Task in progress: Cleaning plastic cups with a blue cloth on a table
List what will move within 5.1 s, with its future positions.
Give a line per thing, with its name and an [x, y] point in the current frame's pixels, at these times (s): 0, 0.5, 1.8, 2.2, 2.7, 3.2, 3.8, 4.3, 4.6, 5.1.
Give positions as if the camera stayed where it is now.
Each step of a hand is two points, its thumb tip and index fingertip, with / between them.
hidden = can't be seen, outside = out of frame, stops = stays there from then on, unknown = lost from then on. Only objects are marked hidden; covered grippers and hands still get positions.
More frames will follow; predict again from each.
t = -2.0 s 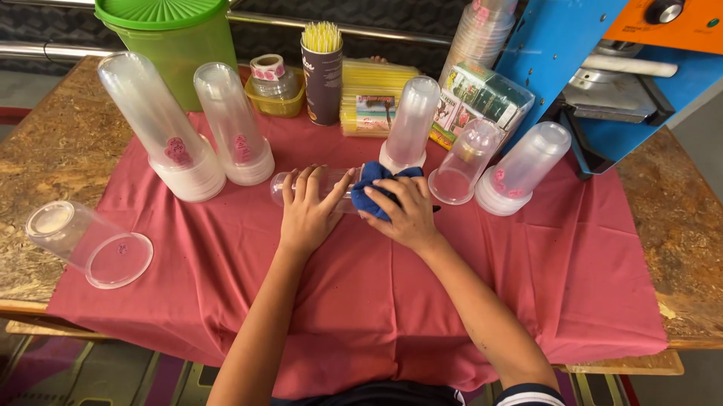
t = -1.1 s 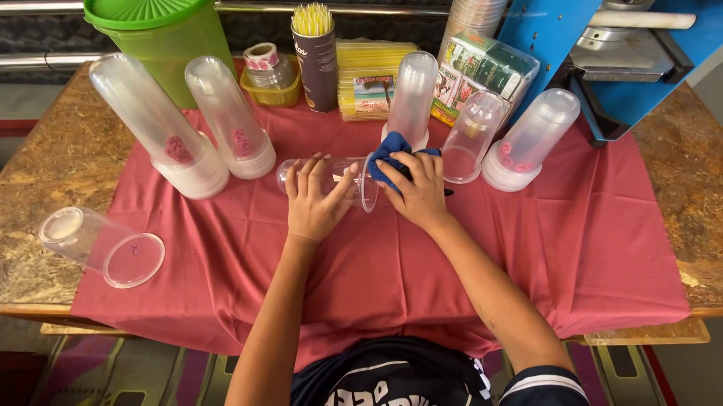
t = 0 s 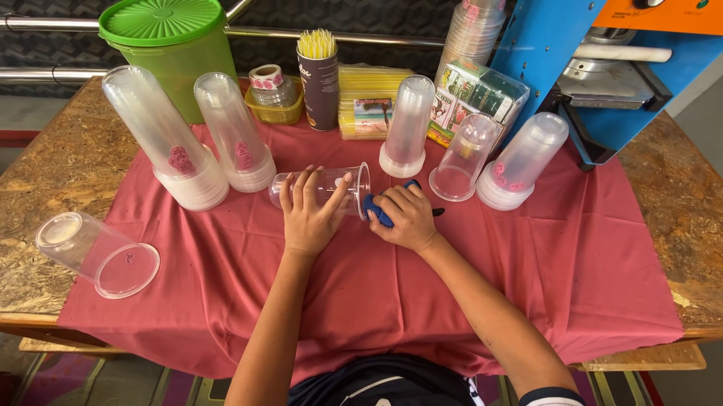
clear plastic cup with pink sticker: [322, 191] [320, 192] [323, 192] [324, 181] [330, 187] [310, 186] [288, 176] [295, 177] [299, 175] [297, 171]
blue cloth: [382, 205] [380, 209] [383, 195] [376, 201] [373, 203] [355, 218] [347, 228] [351, 219] [354, 214] [357, 205]
left hand: [346, 193]/[352, 175] [346, 195]/[355, 175] [350, 206]/[360, 184] [338, 189]/[293, 160] [357, 209]/[314, 170] [303, 180]/[285, 162] [256, 174]/[273, 164] [252, 173]/[286, 165] [260, 176]/[287, 165] [269, 170]/[278, 166]
right hand: [368, 211]/[374, 203] [368, 216]/[372, 205] [375, 190]/[378, 182] [369, 198]/[372, 190] [367, 196]/[366, 188] [342, 225]/[345, 203] [338, 238]/[333, 225] [342, 223]/[344, 209] [342, 218]/[354, 199] [352, 202]/[350, 187]

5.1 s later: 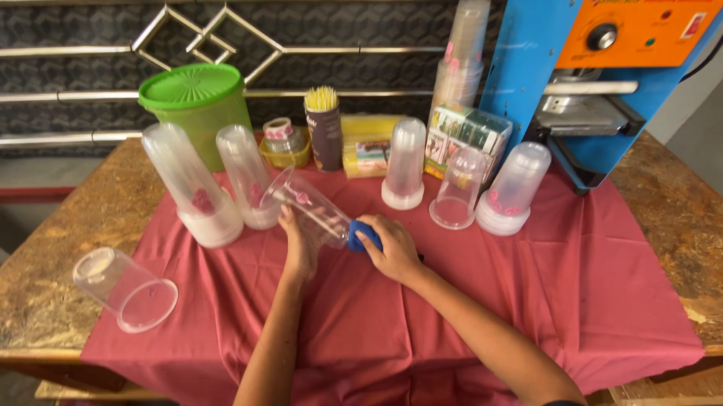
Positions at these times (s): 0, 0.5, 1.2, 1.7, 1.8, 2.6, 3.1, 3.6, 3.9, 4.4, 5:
clear plastic cup with pink sticker: [307, 209] [337, 230] [347, 240] [327, 222] [317, 217] [311, 213] [336, 224] [341, 227] [319, 212] [322, 206] [338, 210]
blue cloth: [364, 236] [372, 232] [384, 223] [363, 243] [363, 247] [360, 252] [366, 237] [381, 216] [368, 234] [367, 256] [367, 256]
left hand: [282, 208]/[290, 205] [318, 211]/[330, 202] [331, 203]/[354, 204] [295, 204]/[337, 200] [285, 205]/[323, 197] [285, 203]/[304, 202] [330, 213]/[335, 203] [331, 215]/[338, 202] [294, 208]/[316, 191] [292, 201]/[326, 192] [313, 204]/[340, 217]
right hand: [358, 233]/[356, 220] [363, 228]/[369, 212] [374, 214]/[375, 204] [353, 248]/[349, 228] [351, 253]/[347, 234] [348, 259]/[346, 239] [355, 243]/[354, 221] [372, 218]/[380, 201] [360, 243]/[360, 219] [350, 251]/[351, 225] [371, 225]/[367, 232]

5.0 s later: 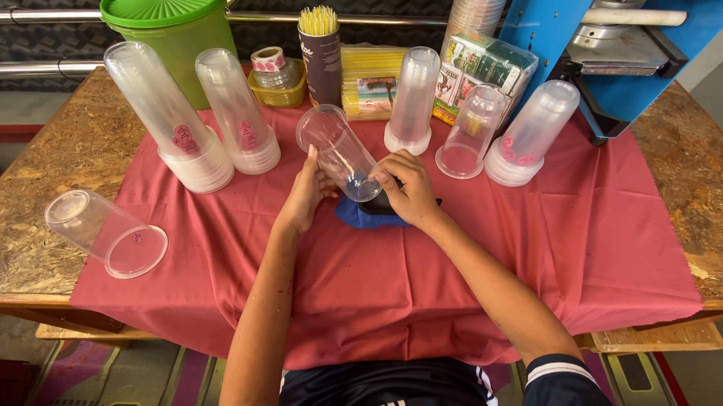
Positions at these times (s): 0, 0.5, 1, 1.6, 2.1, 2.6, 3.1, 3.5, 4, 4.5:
clear plastic cup with pink sticker: [339, 153] [338, 140] [331, 133] [295, 37] [214, 52] [231, 91] [235, 97] stops
stack of clear plastic cups: [413, 101] [413, 101] [413, 101] [413, 101] [413, 101] [413, 101] [413, 101] [413, 101] [418, 93] [383, 140]
left hand: [312, 146]/[341, 162] [313, 148]/[333, 156] [307, 144]/[312, 139] [315, 162]/[290, 137] [317, 166]/[290, 142] [316, 167]/[295, 149] [315, 170]/[291, 151] [348, 172]/[335, 155] [359, 171]/[354, 154] [375, 185]/[327, 137]
right hand: [377, 170]/[371, 178] [387, 152]/[373, 161] [380, 157]/[381, 140] [346, 35]/[364, 6] [190, 15]/[211, 23] [215, 66]/[203, 35] [265, 122]/[269, 53] [402, 123]/[435, 85] [394, 116]/[437, 87] [377, 128]/[386, 125]

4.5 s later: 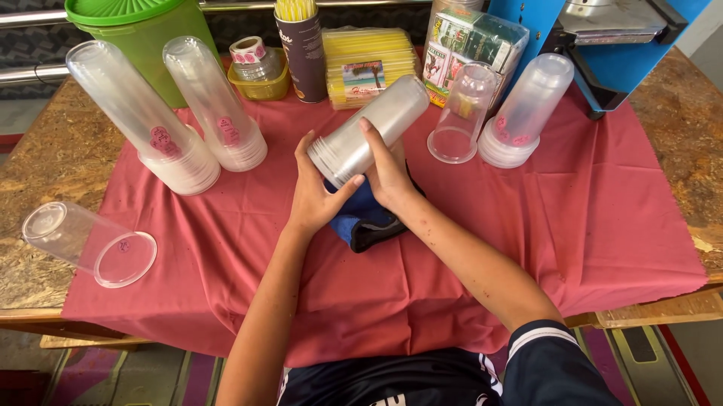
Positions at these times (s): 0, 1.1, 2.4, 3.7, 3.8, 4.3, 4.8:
stack of clear plastic cups: [368, 131] [319, 123] [423, 79] [397, 92] stops
clear plastic cup: hidden [425, 89] [384, 101] [350, 132] [353, 130] [407, 77] [299, 136]
left hand: [362, 179]/[309, 131] [283, 147]/[282, 149] [350, 170]/[336, 157] [356, 175]/[323, 140] [357, 174]/[323, 138] [362, 180]/[328, 139] [318, 151]/[296, 129]
right hand: [360, 119]/[372, 114] [419, 88]/[414, 71] [364, 117]/[393, 88] [343, 148]/[366, 93] [345, 145]/[369, 88] [352, 128]/[373, 94] [328, 207]/[336, 162]

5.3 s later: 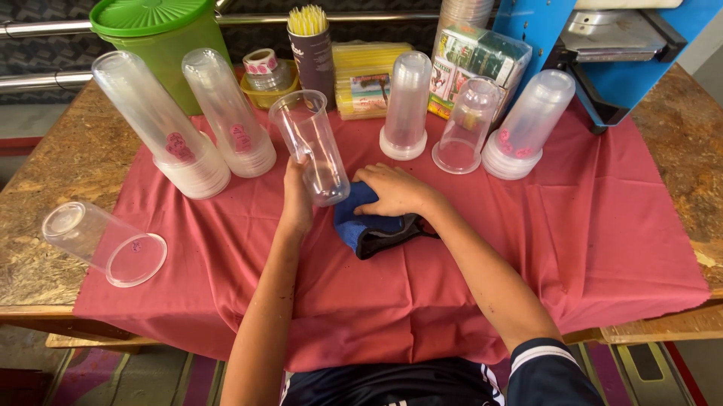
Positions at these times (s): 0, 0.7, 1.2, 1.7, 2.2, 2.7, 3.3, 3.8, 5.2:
blue cloth: [375, 221] [377, 199] [381, 207] [379, 208] [381, 212] [381, 133] [339, 136] [318, 160] [337, 160]
clear plastic cup: [312, 147] [327, 155] [332, 157] [336, 158] [333, 157] [313, 148] [312, 153] [306, 149] [314, 153]
left hand: [302, 154]/[310, 147] [319, 159]/[323, 155] [325, 161]/[333, 164] [336, 161]/[337, 167] [329, 161]/[333, 167] [302, 156]/[314, 146] [298, 156]/[324, 147] [290, 159]/[320, 157] [302, 151]/[334, 155]
right hand: [354, 215]/[354, 183] [355, 204]/[358, 176] [370, 209]/[365, 177] [381, 218]/[380, 186] [387, 227]/[384, 198] [395, 146]/[388, 105] [358, 163]/[334, 133] [343, 178]/[319, 173] [333, 185]/[337, 137]

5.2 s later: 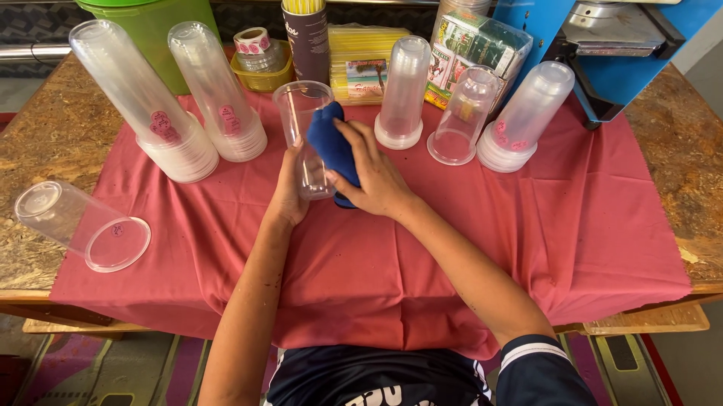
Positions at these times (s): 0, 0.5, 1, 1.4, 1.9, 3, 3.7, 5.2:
blue cloth: [333, 147] [352, 125] [337, 139] [315, 166] [344, 131] [324, 159] [325, 156] [368, 166]
clear plastic cup: [308, 139] [323, 149] [318, 144] [303, 130] [329, 153] [321, 151] [317, 158] [295, 150]
left hand: [297, 137]/[329, 142] [304, 140]/[342, 145] [293, 139]/[318, 134] [282, 141]/[310, 140] [310, 142]/[315, 148] [301, 139]/[319, 139] [293, 131]/[327, 137] [252, 136]/[286, 131]
right hand: [329, 173]/[334, 122] [347, 146]/[350, 97] [340, 165]/[330, 125] [325, 188]/[304, 157] [346, 156]/[336, 116] [337, 183]/[316, 149] [333, 180]/[317, 144] [365, 157]/[354, 143]

